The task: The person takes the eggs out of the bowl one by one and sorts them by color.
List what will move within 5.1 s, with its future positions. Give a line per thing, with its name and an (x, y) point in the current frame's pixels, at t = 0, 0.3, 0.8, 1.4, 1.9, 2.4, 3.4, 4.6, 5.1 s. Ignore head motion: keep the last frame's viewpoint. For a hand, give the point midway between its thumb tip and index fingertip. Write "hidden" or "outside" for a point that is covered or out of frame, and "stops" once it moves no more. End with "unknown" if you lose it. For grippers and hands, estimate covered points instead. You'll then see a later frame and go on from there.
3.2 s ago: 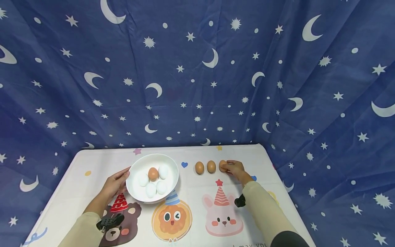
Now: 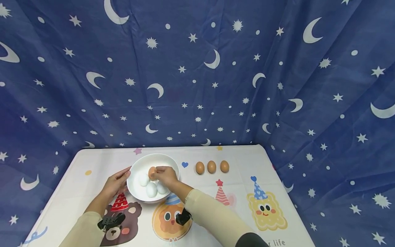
brown egg: (153, 174) (152, 173) (150, 173) (149, 174) (149, 174) (148, 174) (147, 175) (153, 173) (161, 174)
right hand: (153, 171) (153, 172) (152, 172) (149, 173) (149, 173) (149, 172) (147, 175) (153, 174) (161, 176)

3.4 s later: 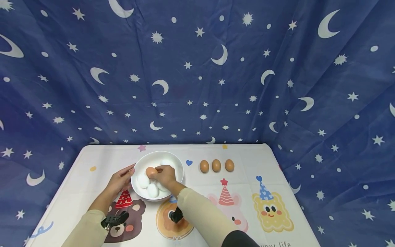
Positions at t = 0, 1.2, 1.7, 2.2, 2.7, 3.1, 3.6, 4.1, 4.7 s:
brown egg: (151, 173) (157, 172) (165, 173) (176, 173) (200, 165) (223, 158) (240, 156) (243, 163) (243, 166)
right hand: (151, 172) (157, 172) (165, 174) (176, 173) (200, 165) (223, 157) (239, 155) (243, 161) (244, 164)

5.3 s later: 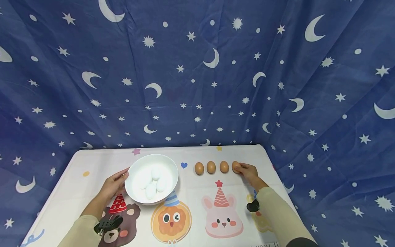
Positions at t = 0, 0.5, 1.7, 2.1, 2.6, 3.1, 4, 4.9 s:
right hand: (237, 165) (237, 165) (207, 146) (184, 150) (162, 159) (158, 164) (155, 171) (154, 172)

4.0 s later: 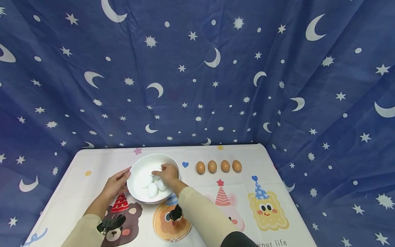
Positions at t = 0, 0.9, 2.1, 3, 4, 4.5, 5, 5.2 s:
white egg: (157, 176) (157, 176) (157, 172) (157, 167) (176, 173) (192, 179) (201, 183) (202, 184)
right hand: (157, 170) (156, 171) (157, 169) (156, 166) (176, 171) (192, 176) (200, 181) (201, 182)

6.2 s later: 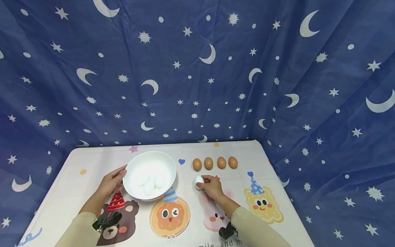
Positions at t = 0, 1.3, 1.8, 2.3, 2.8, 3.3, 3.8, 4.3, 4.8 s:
right hand: (198, 181) (198, 174) (182, 165) (160, 169) (157, 173) (155, 178) (157, 179) (156, 179) (154, 175)

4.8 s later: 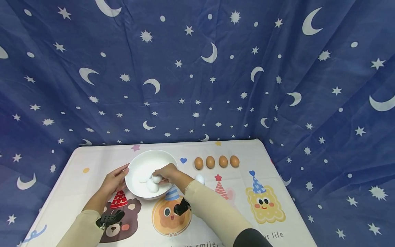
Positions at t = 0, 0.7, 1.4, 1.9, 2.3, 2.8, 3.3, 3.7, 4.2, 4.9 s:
white egg: (157, 178) (158, 178) (172, 178) (188, 178) (205, 175) (213, 179) stops
right hand: (156, 174) (155, 175) (170, 175) (188, 175) (204, 172) (213, 176) stops

